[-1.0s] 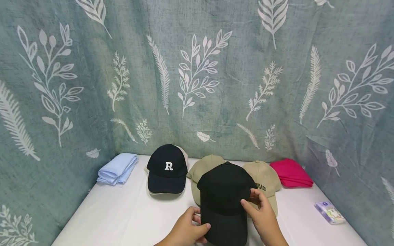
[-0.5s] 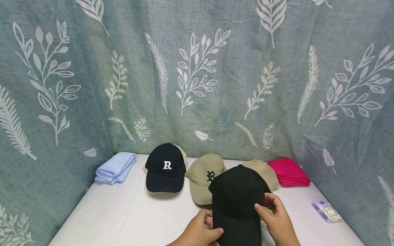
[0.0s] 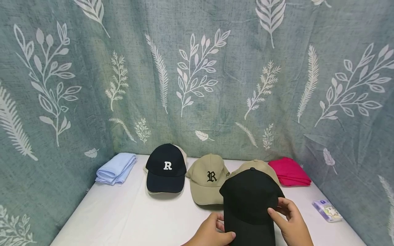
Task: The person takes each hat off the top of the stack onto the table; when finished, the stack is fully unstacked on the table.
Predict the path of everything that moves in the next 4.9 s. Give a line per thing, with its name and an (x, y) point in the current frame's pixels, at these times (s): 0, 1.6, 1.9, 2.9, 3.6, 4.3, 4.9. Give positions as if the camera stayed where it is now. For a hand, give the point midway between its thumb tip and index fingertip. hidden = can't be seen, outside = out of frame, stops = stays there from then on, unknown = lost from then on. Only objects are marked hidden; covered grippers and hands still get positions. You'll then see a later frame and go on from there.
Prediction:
plain black cap: (251, 205) (265, 216) (265, 216) (263, 212) stops
right hand: (274, 199) (290, 213) (294, 211) (285, 198) (231, 186) (207, 183) (193, 181)

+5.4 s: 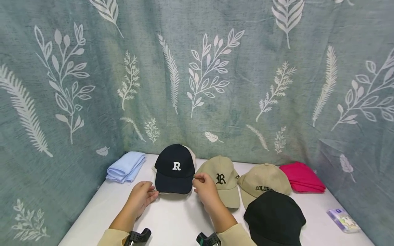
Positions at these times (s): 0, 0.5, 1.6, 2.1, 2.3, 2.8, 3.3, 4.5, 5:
navy cap with white R: (175, 169) (175, 169) (175, 169) (174, 170) (173, 171) (171, 176) (175, 178) (192, 188) (200, 195)
left hand: (158, 181) (160, 179) (161, 180) (161, 181) (161, 181) (160, 180) (163, 180) (180, 195) (187, 202)
right hand: (199, 176) (198, 174) (193, 177) (194, 177) (195, 177) (194, 177) (196, 176) (212, 185) (221, 189)

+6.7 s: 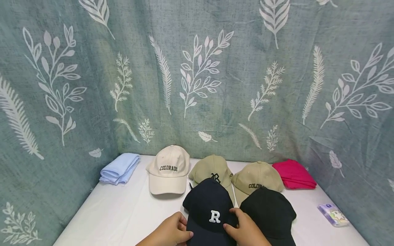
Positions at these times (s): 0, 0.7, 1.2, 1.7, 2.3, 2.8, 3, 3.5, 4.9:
left hand: (195, 226) (195, 226) (193, 224) (177, 206) (152, 188) (150, 183) (150, 181) (153, 182) (158, 184)
right hand: (229, 214) (232, 211) (235, 203) (233, 195) (211, 181) (192, 169) (186, 166) (183, 166) (182, 172)

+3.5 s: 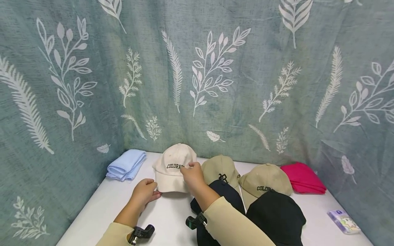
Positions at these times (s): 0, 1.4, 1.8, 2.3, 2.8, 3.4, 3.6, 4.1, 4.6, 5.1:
cream COLORADO cap: (174, 168) (175, 169) (176, 170) (175, 173) (170, 179) (166, 185) (165, 191) (164, 204) (163, 209) (165, 216)
left hand: (160, 180) (165, 182) (166, 182) (164, 184) (159, 189) (155, 196) (154, 197) (151, 207) (149, 214) (149, 221)
right hand: (191, 165) (189, 172) (192, 172) (193, 169) (187, 174) (184, 184) (184, 190) (186, 202) (188, 211) (189, 219)

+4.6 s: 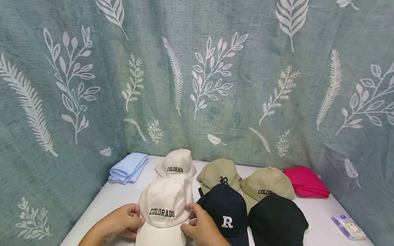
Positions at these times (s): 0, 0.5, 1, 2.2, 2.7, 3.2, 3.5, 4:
left hand: (150, 216) (149, 223) (150, 224) (151, 214) (148, 188) (161, 170) (166, 165) (170, 167)
right hand: (188, 213) (189, 221) (189, 220) (192, 213) (197, 186) (198, 165) (192, 164) (188, 167)

